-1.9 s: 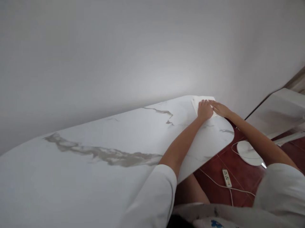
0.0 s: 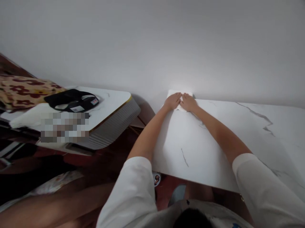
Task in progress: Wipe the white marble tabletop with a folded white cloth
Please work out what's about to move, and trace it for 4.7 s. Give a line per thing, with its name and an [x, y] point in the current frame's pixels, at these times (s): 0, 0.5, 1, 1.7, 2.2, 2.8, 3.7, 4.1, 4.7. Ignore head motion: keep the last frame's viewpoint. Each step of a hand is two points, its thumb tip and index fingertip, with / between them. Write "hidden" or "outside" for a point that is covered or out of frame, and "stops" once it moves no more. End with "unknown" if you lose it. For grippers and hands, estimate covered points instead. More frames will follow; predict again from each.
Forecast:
folded white cloth: [181, 99] [180, 120] [190, 139] [197, 100] [204, 122] [230, 141] [225, 106] [227, 132] [243, 129]
left hand: [179, 100]/[181, 94] [179, 120]/[182, 112] [193, 140]/[192, 127] [197, 100]/[199, 96] [206, 123]/[207, 114] [235, 142]/[232, 128] [227, 107]/[228, 100] [234, 135]/[230, 124] [252, 132]/[249, 121]
right hand: [180, 101]/[182, 94] [179, 123]/[181, 112] [195, 143]/[191, 129] [199, 102]/[199, 96] [209, 127]/[209, 115] [237, 144]/[231, 129] [228, 109]/[228, 101] [234, 138]/[229, 125] [253, 135]/[246, 121]

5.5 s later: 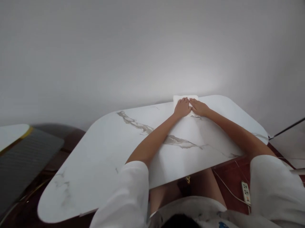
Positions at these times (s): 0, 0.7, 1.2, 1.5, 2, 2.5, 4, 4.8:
folded white cloth: [186, 105] [217, 140] [194, 110] [190, 99] [208, 111] [234, 140] [244, 119] [134, 168]
left hand: [189, 106]/[189, 99] [223, 141]/[215, 127] [199, 107]/[198, 103] [195, 99]/[194, 96] [213, 111]/[210, 104] [242, 141]/[235, 126] [250, 120]/[247, 111] [135, 170]/[142, 149]
right hand: [192, 107]/[189, 101] [223, 141]/[214, 129] [200, 108]/[197, 102] [195, 99]/[192, 95] [213, 111]/[209, 104] [241, 139]/[234, 127] [250, 121]/[245, 112] [137, 171]/[141, 148]

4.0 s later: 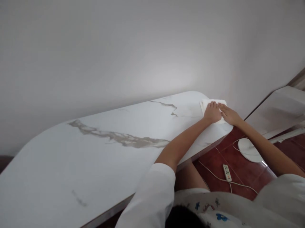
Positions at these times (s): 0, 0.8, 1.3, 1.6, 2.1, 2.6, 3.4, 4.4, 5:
folded white cloth: [215, 111] [99, 186] [2, 195] [37, 147] [75, 128] [45, 181] [86, 137] [105, 152] [125, 136]
left hand: [220, 112]/[217, 104] [100, 189]/[109, 161] outside/[14, 169] [37, 147]/[47, 133] [73, 130]/[78, 118] [45, 181]/[52, 160] [84, 135]/[89, 124] [104, 152]/[107, 137] [127, 133]/[126, 124]
right hand: [220, 112]/[216, 105] [103, 188]/[107, 161] outside/[2, 172] [33, 149]/[36, 134] [73, 130]/[76, 118] [46, 183]/[48, 161] [89, 136]/[84, 126] [108, 154]/[106, 139] [131, 134]/[124, 125]

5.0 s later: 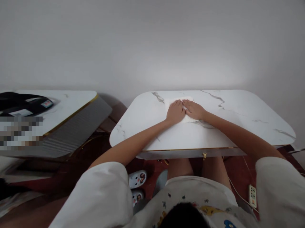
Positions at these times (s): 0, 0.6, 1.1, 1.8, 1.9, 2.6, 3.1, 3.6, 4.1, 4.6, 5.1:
folded white cloth: [180, 110] [181, 92] [184, 106] [198, 120] [196, 113] [197, 95] [197, 120] [203, 105] [205, 92] [219, 111] [234, 127]
left hand: [182, 108]/[183, 102] [182, 92]/[184, 88] [185, 105]/[187, 98] [200, 119]/[201, 110] [199, 112]/[199, 104] [199, 95]/[200, 89] [199, 121]/[199, 111] [207, 104]/[207, 99] [209, 92]/[209, 88] [224, 110]/[222, 103] [240, 127]/[235, 117]
right hand: [184, 110]/[181, 103] [183, 93]/[183, 88] [187, 107]/[187, 99] [203, 122]/[199, 111] [201, 114]/[198, 105] [200, 96]/[200, 90] [202, 123]/[199, 112] [208, 106]/[204, 99] [210, 93]/[208, 88] [224, 112]/[221, 103] [239, 127]/[232, 116]

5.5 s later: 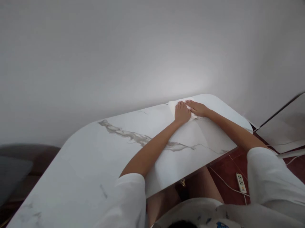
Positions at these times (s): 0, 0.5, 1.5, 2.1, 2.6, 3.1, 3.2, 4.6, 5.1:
folded white cloth: [183, 110] [190, 101] [212, 121] [196, 99] [216, 120] [230, 114] [227, 110] [81, 138] [54, 217]
left hand: [188, 109]/[185, 102] [194, 102]/[192, 96] [218, 120]/[213, 112] [201, 98]/[199, 94] [222, 120]/[219, 111] [236, 113]/[234, 108] [232, 109]/[232, 105] [80, 137]/[86, 128] [56, 211]/[68, 184]
right hand: [189, 110]/[184, 103] [195, 103]/[192, 97] [218, 119]/[210, 112] [202, 98]/[199, 94] [223, 119]/[216, 111] [236, 114]/[229, 107] [232, 110]/[227, 103] [79, 141]/[86, 128] [60, 219]/[60, 192]

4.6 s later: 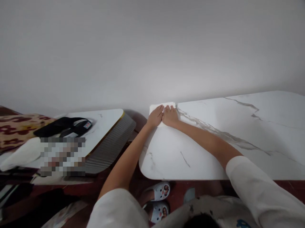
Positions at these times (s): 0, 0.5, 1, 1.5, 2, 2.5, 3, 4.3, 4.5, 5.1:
folded white cloth: [163, 113] [158, 156] [173, 117] [182, 104] [186, 129] [204, 141] [194, 105] [228, 143] [224, 122] [219, 98]
left hand: [162, 113]/[165, 108] [159, 153]/[162, 140] [173, 116]/[174, 110] [183, 103]/[184, 99] [187, 128]/[187, 119] [205, 139]/[203, 127] [196, 103]/[196, 99] [228, 139]/[227, 124] [227, 121]/[226, 111] [222, 96]/[221, 94]
right hand: [163, 115]/[166, 107] [162, 159]/[160, 144] [175, 118]/[174, 110] [184, 104]/[184, 99] [189, 131]/[188, 120] [210, 143]/[205, 128] [198, 105]/[197, 99] [235, 143]/[229, 129] [232, 123]/[227, 114] [223, 98]/[222, 93]

